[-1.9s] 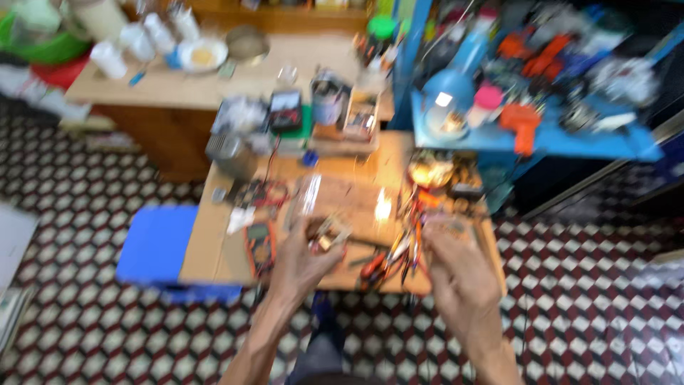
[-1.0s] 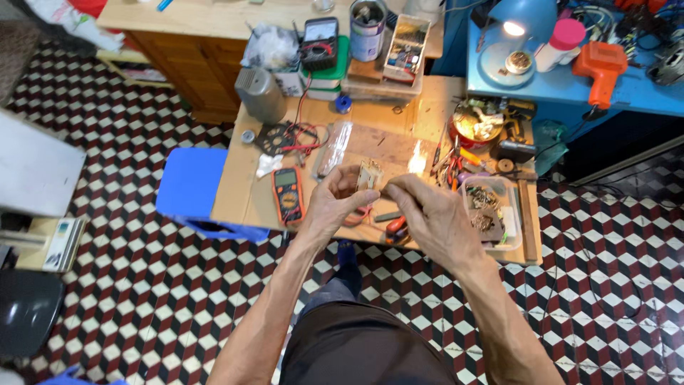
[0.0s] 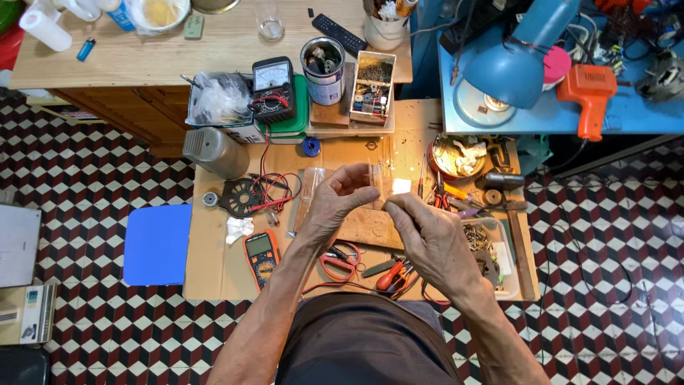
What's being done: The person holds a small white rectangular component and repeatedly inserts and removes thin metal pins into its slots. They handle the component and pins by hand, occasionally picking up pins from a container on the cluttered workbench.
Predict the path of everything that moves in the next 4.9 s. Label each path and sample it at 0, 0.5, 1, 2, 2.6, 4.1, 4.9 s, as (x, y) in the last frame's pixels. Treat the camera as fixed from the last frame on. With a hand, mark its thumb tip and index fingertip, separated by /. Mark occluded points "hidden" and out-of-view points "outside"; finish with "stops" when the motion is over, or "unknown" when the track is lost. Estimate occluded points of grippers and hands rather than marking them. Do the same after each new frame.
small white rectangular coil bobbin: (377, 182) (393, 188) (395, 191) (399, 187) (403, 190) (395, 172) (401, 166)
left hand: (376, 193)/(374, 171) (386, 204)/(385, 181) (385, 210)/(388, 182) (393, 203)/(395, 170) (396, 211)/(402, 175) (391, 181)/(391, 159) (392, 164)/(395, 152)
right hand: (393, 209)/(391, 206) (415, 180)/(413, 181) (414, 150)/(413, 156) (422, 152)/(419, 157) (425, 142)/(422, 147) (406, 203)/(404, 200) (405, 196)/(399, 198)

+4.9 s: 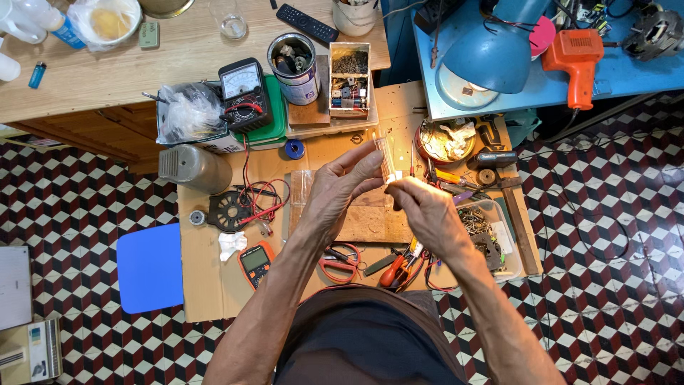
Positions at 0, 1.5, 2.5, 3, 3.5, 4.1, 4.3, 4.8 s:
small white rectangular coil bobbin: (386, 159) (384, 177) (381, 174) (387, 154) (393, 140) (390, 139) stops
left hand: (376, 159)/(378, 144) (379, 196)/(376, 168) (378, 184)/(372, 160) (384, 170)/(378, 146) (390, 158)/(382, 132) (387, 156)/(379, 132) stops
right hand: (394, 188)/(389, 191) (392, 144)/(393, 138) (391, 167)/(398, 165) (399, 171)/(401, 167) (408, 151)/(411, 146) stops

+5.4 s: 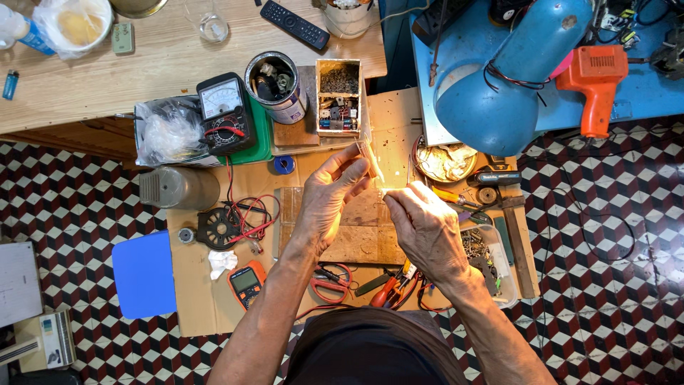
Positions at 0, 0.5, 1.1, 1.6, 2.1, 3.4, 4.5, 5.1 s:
small white rectangular coil bobbin: (371, 163) (374, 168) (368, 184) (370, 183) (370, 177) (368, 154) (368, 179) (365, 180)
left hand: (363, 167)/(363, 149) (362, 165)/(369, 153) (360, 200)/(362, 176) (362, 199)/(361, 174) (366, 191)/(358, 164) (359, 154)/(361, 145) (359, 186)/(364, 165) (359, 196)/(359, 167)
right hand: (389, 200)/(389, 196) (392, 197)/(390, 190) (373, 157)/(376, 151) (377, 160)/(378, 154) (380, 180)/(385, 175) (384, 195)/(385, 189) (373, 143)/(369, 136) (368, 127)/(366, 122)

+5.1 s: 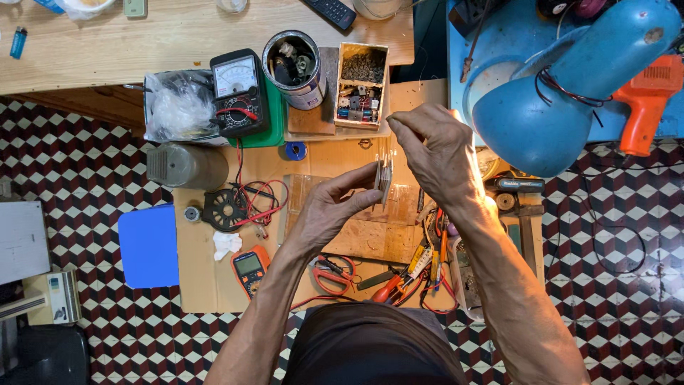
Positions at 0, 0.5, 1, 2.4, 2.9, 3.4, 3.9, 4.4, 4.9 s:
small white rectangular coil bobbin: (384, 179) (385, 180) (388, 198) (391, 228) (382, 219) (380, 207) (378, 202) (375, 193) (375, 186)
left hand: (376, 196)/(378, 164) (376, 200)/(380, 166) (381, 224)/(377, 179) (378, 251)/(386, 225) (372, 241)/(375, 212) (372, 228)/(371, 194) (374, 223)/(370, 185) (372, 213)/(365, 173) (372, 208)/(363, 167)
right hand: (394, 124)/(392, 117) (395, 126)/(392, 123) (396, 119)/(393, 114) (383, 99)/(380, 101) (382, 107)/(380, 100) (379, 153)/(376, 140) (390, 198)/(387, 181) (396, 213)/(393, 197) (400, 218)/(398, 204)

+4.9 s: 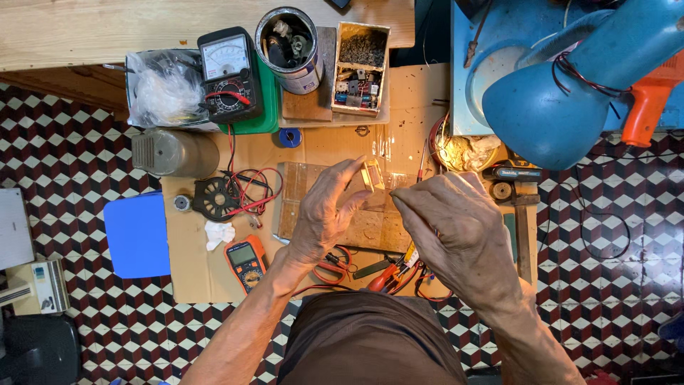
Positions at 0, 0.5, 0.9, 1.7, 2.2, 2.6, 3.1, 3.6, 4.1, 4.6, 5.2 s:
small white rectangular coil bobbin: (373, 175) (371, 159) (373, 160) (376, 154) (383, 182) (367, 194) (368, 199) (366, 193) (365, 180) (360, 167) (365, 163)
left hand: (369, 198)/(360, 156) (367, 175)/(360, 144) (371, 176)/(366, 144) (369, 162)/(369, 140) (371, 186)/(376, 165) (359, 217)/(355, 178) (360, 221)/(358, 180) (364, 214)/(358, 176) (364, 198)/(354, 165) (359, 176)/(348, 154) (354, 164)/(353, 152)
right hand: (400, 209)/(399, 195) (394, 209)/(394, 200) (402, 208)/(402, 200) (391, 203)/(391, 197) (386, 180)/(381, 175) (376, 153)/(375, 146) (375, 142)/(372, 135) (379, 181)/(373, 170) (388, 207)/(386, 198) (380, 198)/(381, 195) (385, 188)/(383, 181)

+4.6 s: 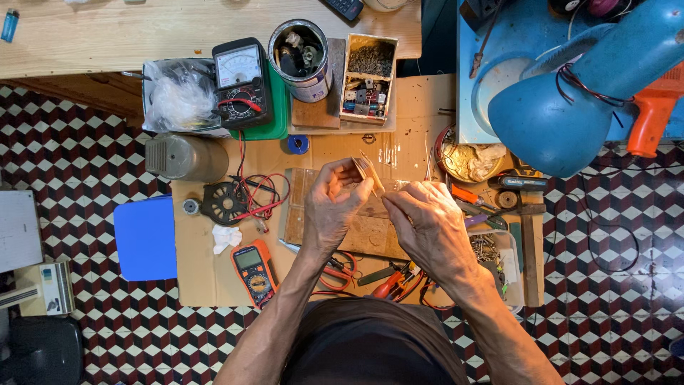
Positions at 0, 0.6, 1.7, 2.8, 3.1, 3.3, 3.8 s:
small white rectangular coil bobbin: (368, 175) (373, 171) (368, 170) (359, 161) (362, 152) (361, 147) (364, 121)
left hand: (366, 184)/(356, 162) (362, 172)/(361, 160) (354, 171)/(364, 158) (365, 172)/(350, 154) (363, 159)/(351, 147) (356, 152)/(349, 136) (365, 128)/(358, 115)
right hand: (387, 206)/(388, 202) (392, 196)/(390, 189) (387, 183)/(382, 174) (382, 158)/(381, 152) (377, 158)/(379, 155) (377, 157)/(378, 153) (386, 144)/(384, 137)

